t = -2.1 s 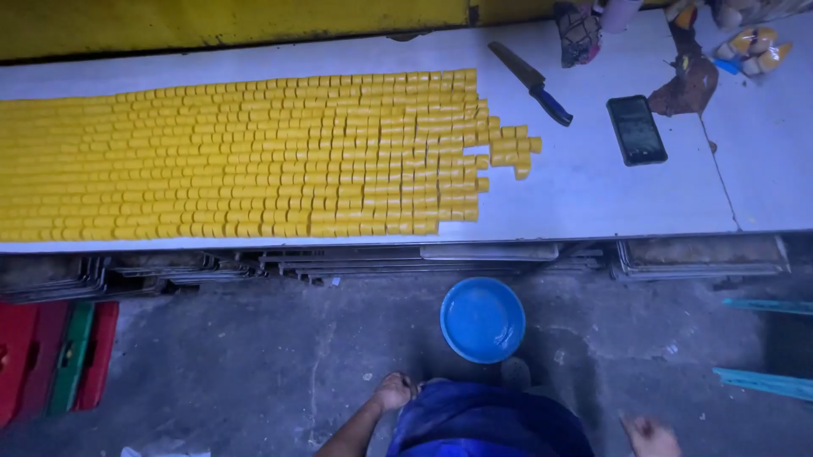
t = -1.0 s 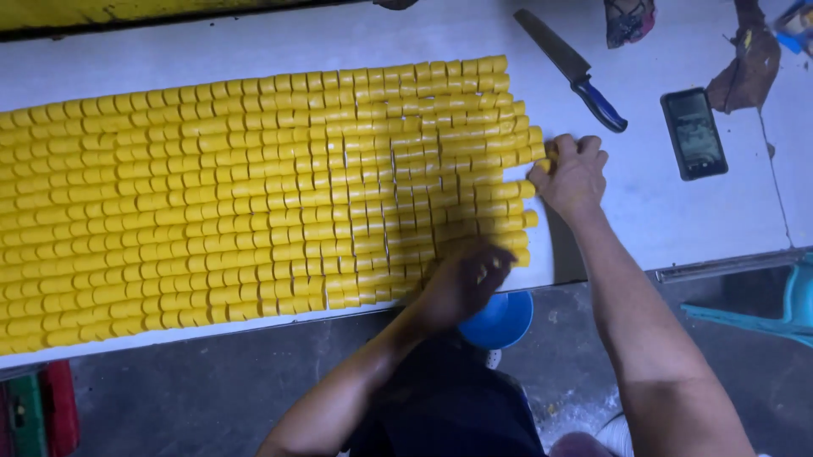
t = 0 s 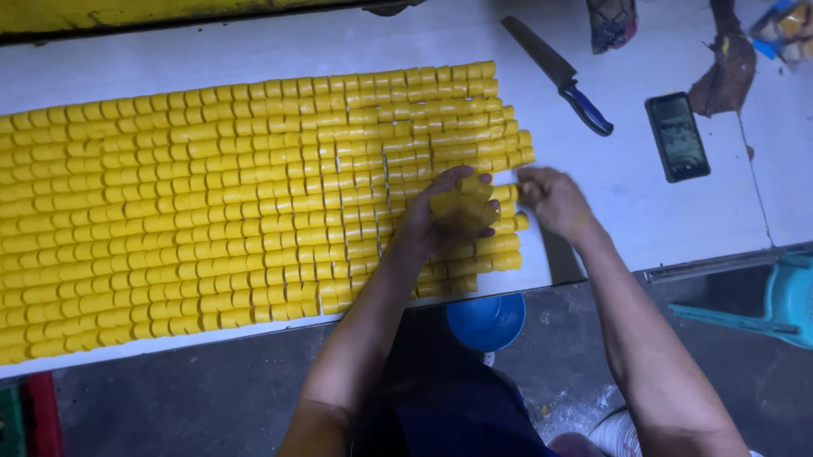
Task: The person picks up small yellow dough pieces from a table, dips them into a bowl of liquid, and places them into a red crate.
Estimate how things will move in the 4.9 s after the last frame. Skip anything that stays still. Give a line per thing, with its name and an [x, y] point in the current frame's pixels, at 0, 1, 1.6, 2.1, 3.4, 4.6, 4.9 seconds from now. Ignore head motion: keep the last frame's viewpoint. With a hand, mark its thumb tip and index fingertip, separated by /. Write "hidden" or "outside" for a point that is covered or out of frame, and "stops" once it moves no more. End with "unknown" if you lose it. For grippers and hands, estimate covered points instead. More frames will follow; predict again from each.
handful of yellow dough pieces: [462, 207] [450, 232] [555, 251] [502, 335] hidden hidden hidden
handful of yellow dough pieces: hidden hidden hidden hidden [511, 145] [419, 130] [418, 98]
left hand: [452, 176]/[471, 168] [429, 206]/[452, 193] [564, 226]/[570, 208] [624, 299]/[635, 276] [476, 240]/[481, 231] [410, 109]/[427, 104] [418, 71]/[427, 74]
right hand: [525, 185]/[514, 174] [490, 205]/[498, 188] [576, 250]/[599, 232] [544, 335]/[531, 328] [528, 166]/[544, 133] [469, 68]/[476, 44] [449, 95]/[450, 77]

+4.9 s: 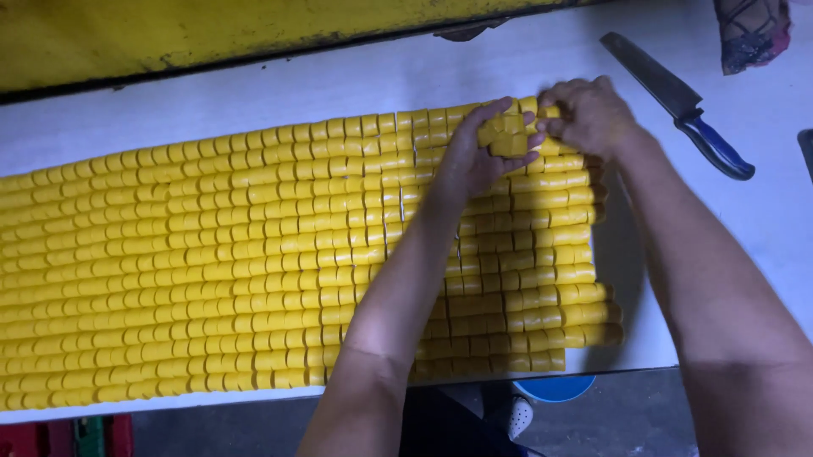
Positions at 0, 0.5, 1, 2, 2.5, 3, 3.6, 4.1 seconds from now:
handful of yellow dough pieces: [506, 135] [506, 150] [501, 174] [498, 208] [504, 217] outside [556, 344] hidden
left hand: [506, 102]/[514, 104] [465, 112]/[504, 99] [494, 136]/[524, 135] [471, 165]/[527, 172] [482, 174]/[533, 177] outside/[785, 450] [713, 373]/[711, 345] [714, 418]/[743, 397]
right hand: [539, 127]/[540, 106] [514, 117]/[517, 85] [536, 173]/[547, 152] [538, 213]/[549, 191] [557, 214]/[566, 197] outside/[702, 420] [549, 361]/[542, 359] [685, 419]/[712, 419]

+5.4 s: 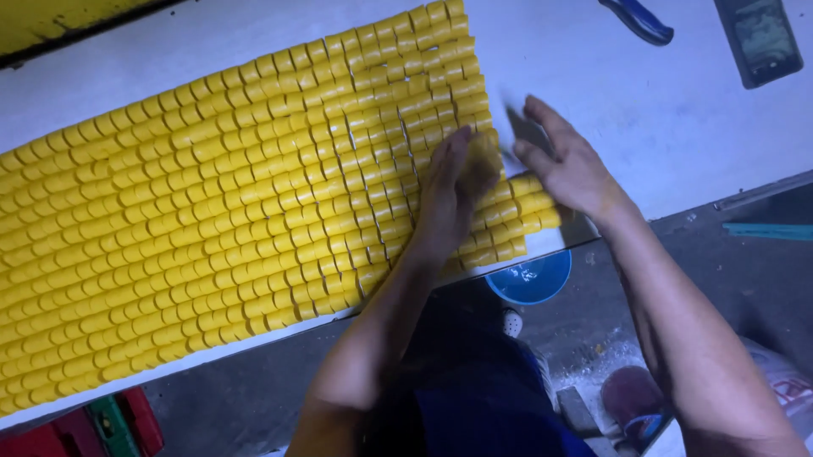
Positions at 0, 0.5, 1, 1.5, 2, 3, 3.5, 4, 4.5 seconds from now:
handful of yellow dough pieces: [479, 165] [491, 205] [658, 225] [530, 285] hidden hidden hidden hidden hidden
handful of yellow dough pieces: hidden hidden hidden hidden hidden [413, 49] [439, 43] [394, 76] [385, 79]
left hand: [453, 139]/[463, 128] [487, 186]/[488, 177] [598, 240]/[586, 196] [649, 257]/[655, 208] [640, 254]/[646, 198] [402, 46]/[396, 12] [378, 32]/[371, 2] [394, 66]/[399, 54] [388, 61]/[389, 57]
right hand: [516, 148]/[529, 101] [525, 234]/[514, 190] [630, 215]/[657, 208] [537, 278]/[539, 276] [553, 298]/[539, 299] [399, 16]/outside [425, 53]/[421, 48] [425, 84]/[421, 60] [454, 30]/[470, 19]

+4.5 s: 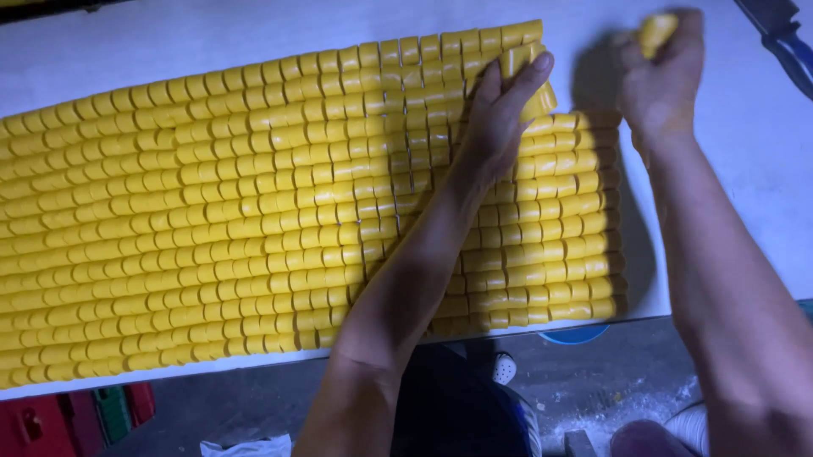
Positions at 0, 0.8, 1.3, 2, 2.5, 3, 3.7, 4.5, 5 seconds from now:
handful of yellow dough pieces: [528, 81] [518, 125] [530, 159] [594, 202] [627, 401] [598, 201] hidden hidden hidden
handful of yellow dough pieces: hidden hidden hidden [611, 265] [611, 265] [611, 265] [611, 265] [669, 200] [556, 262]
left hand: [547, 62]/[542, 56] [520, 111]/[531, 82] [513, 156]/[524, 112] [611, 227]/[601, 155] [740, 391]/[772, 326] outside [588, 247]/[598, 230] [586, 226]/[584, 195] [576, 261]/[560, 229]
right hand: [621, 36]/[651, 26] [570, 148]/[577, 130] [587, 132]/[568, 134] [723, 178]/[734, 176] [667, 402]/[638, 380] [604, 218]/[625, 212] [655, 242]/[671, 210] [634, 197]/[647, 178] [573, 282]/[578, 239]

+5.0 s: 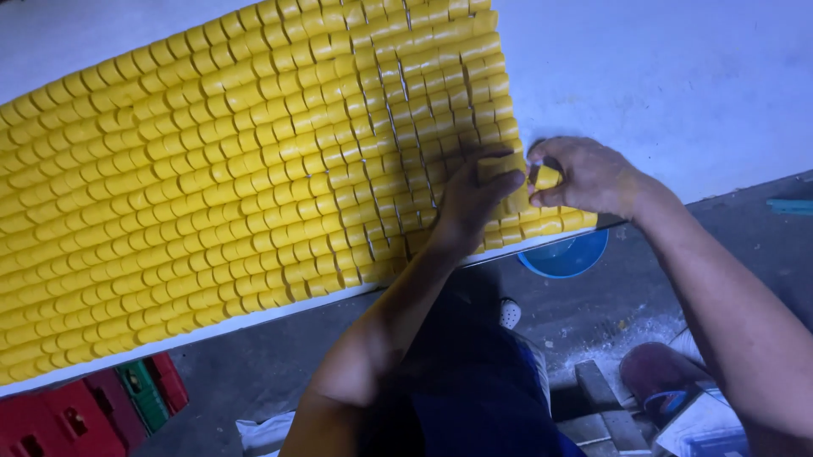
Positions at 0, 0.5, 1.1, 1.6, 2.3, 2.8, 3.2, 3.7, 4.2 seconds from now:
handful of yellow dough pieces: [504, 178] [514, 160] [663, 276] [559, 268] hidden hidden hidden hidden hidden
handful of yellow dough pieces: hidden hidden hidden hidden hidden [477, 14] [477, 14] outside [444, 67]
left hand: [527, 175]/[511, 148] [510, 166]/[504, 128] [690, 337]/[663, 266] [676, 230]/[671, 187] [663, 234]/[655, 197] [416, 106]/[421, 78] [420, 19]/outside outside [418, 46]/[420, 35]
right hand: [533, 202]/[534, 159] [551, 200]/[550, 126] [696, 294]/[657, 248] [578, 262]/[564, 254] [607, 313]/[598, 305] [514, 67]/[513, 46] [432, 17]/outside outside [446, 74]/[446, 48]

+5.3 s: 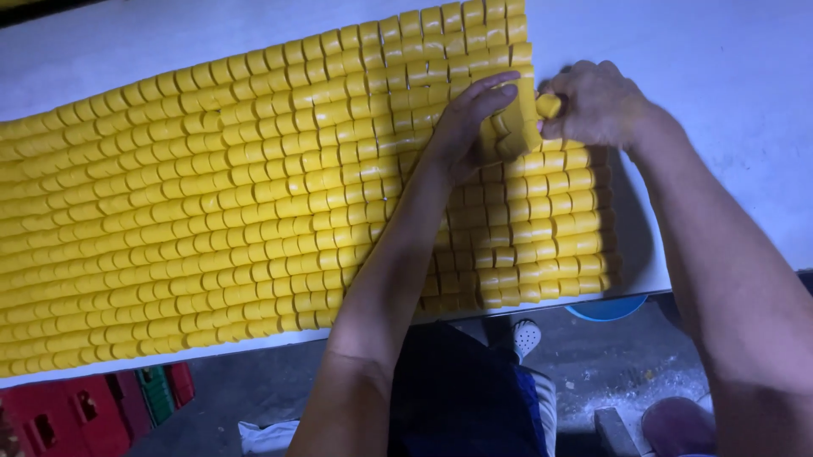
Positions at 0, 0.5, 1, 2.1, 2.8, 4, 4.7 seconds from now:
handful of yellow dough pieces: [511, 118] [507, 123] [493, 173] [594, 359] hidden hidden hidden
handful of yellow dough pieces: hidden hidden hidden [552, 224] [552, 224] [550, 198] [504, 241]
left hand: [511, 91]/[519, 76] [482, 102]/[507, 74] [487, 142]/[515, 127] [748, 293]/[747, 276] [741, 290]/[732, 274] [530, 214]/[530, 192] [520, 231]/[526, 219]
right hand: [537, 137]/[538, 102] [581, 79]/[581, 39] [542, 182]/[548, 140] [676, 373]/[644, 341] [628, 311]/[622, 311] [539, 219]/[546, 194] [540, 239]/[543, 197]

